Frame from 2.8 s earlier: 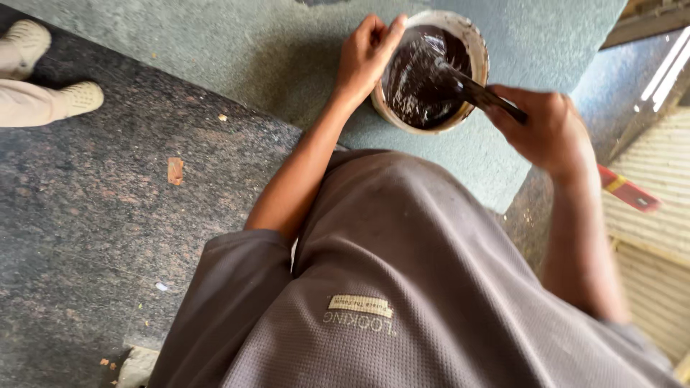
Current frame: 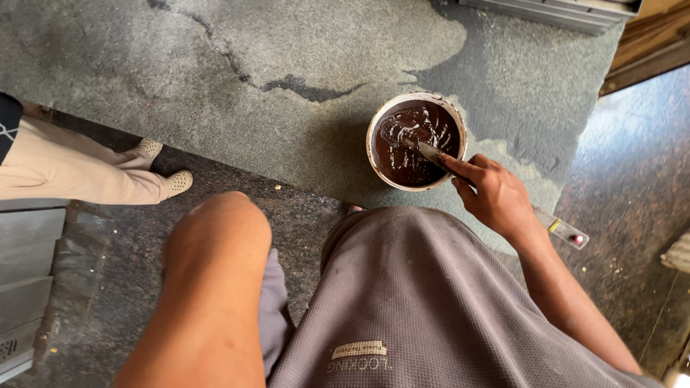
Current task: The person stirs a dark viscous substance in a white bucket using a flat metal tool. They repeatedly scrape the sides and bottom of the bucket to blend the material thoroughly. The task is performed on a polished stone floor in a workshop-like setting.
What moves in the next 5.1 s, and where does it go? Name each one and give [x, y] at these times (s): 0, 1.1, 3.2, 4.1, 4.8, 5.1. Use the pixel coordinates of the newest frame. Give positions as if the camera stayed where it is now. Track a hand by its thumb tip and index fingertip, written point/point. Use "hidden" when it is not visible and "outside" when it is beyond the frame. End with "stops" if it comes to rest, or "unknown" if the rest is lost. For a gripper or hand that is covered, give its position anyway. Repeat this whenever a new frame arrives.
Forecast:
long metal spatula with red handle: [491, 191] [494, 189] [488, 168] [532, 210] [507, 229] [473, 258]
white bucket of dark paste: [416, 141] [419, 140] [425, 127] [428, 134] [428, 144] [429, 149]
left hand: outside [393, 114]/[377, 120] outside [425, 101]/[407, 97] [428, 100]/[406, 112] [427, 104]/[405, 119]
right hand: [456, 180]/[444, 158] [457, 177]/[447, 154] [465, 168]/[453, 140] [469, 168]/[470, 161] [446, 169]/[453, 156] [429, 198]/[431, 188]

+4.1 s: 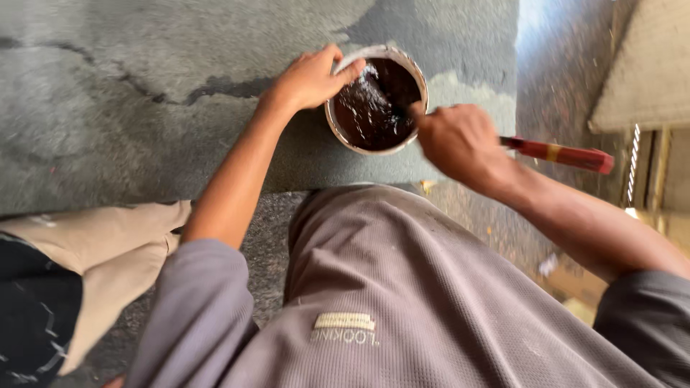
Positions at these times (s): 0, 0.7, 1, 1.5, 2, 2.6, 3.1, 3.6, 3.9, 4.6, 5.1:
long metal spatula with red handle: [501, 141] [491, 171] [465, 209] [461, 206] [446, 209] [447, 214] [438, 213] hidden hidden hidden [448, 212]
white bucket of dark paste: [376, 100] [380, 110] [383, 116] [390, 118] [387, 113] [388, 114] [388, 113] [379, 129] [379, 124] [381, 124] [388, 121]
left hand: [359, 66]/[337, 67] [362, 64]/[342, 84] [362, 69]/[344, 91] [368, 68]/[350, 94] [370, 62]/[354, 88] [368, 64]/[352, 91] [367, 64]/[351, 90] [361, 65]/[347, 90] [361, 62]/[345, 88] [361, 64]/[347, 88] [366, 66]/[352, 94]
right hand: [428, 121]/[425, 113] [410, 132]/[410, 116] [400, 165]/[398, 154] [406, 151]/[411, 143] [390, 151]/[393, 140] [396, 152]/[397, 138] [400, 140]/[401, 136] [389, 152]/[393, 142] [392, 162]/[394, 157] [390, 168]/[391, 165] [397, 160]/[403, 153]

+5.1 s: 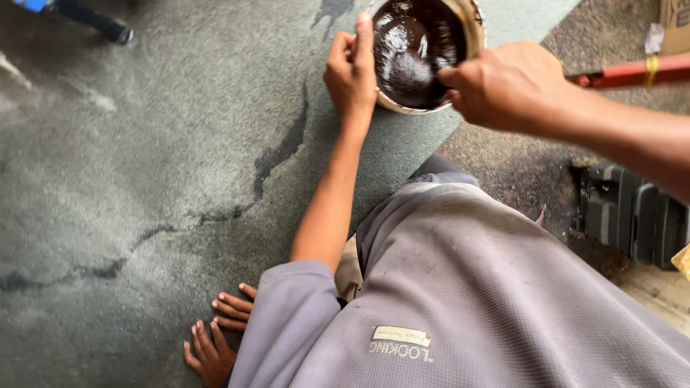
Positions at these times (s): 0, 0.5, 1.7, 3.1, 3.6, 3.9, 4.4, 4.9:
long metal spatula with red handle: [561, 80] [591, 46] [551, 86] [576, 13] [586, 54] [569, 97] [584, 73] [604, 55]
right hand: [460, 78]/[458, 68] [454, 57]/[447, 50] [461, 76]/[455, 69] [499, 34]/[509, 35] [511, 52]/[509, 39] [460, 81]/[464, 84] [448, 79]/[441, 65] [482, 33]/[471, 28]

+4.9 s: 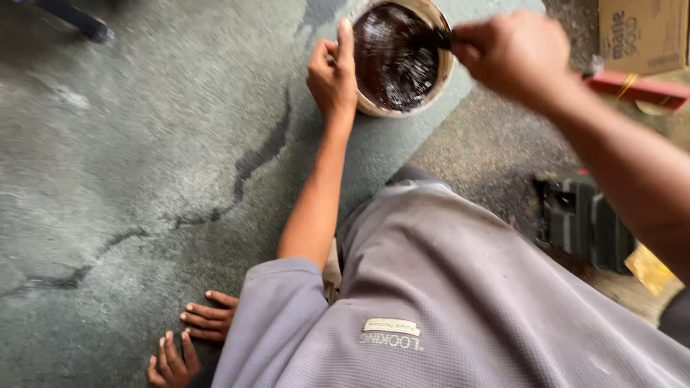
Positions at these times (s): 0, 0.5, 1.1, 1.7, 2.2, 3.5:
long metal spatula with red handle: [550, 70] [522, 99] [554, 78] [533, 86] [523, 54] [551, 88]
right hand: [447, 49]/[437, 44] [441, 78]/[435, 73] [435, 78]/[430, 70] [444, 65]/[436, 64] [436, 69]/[436, 71] [451, 81]/[458, 89]

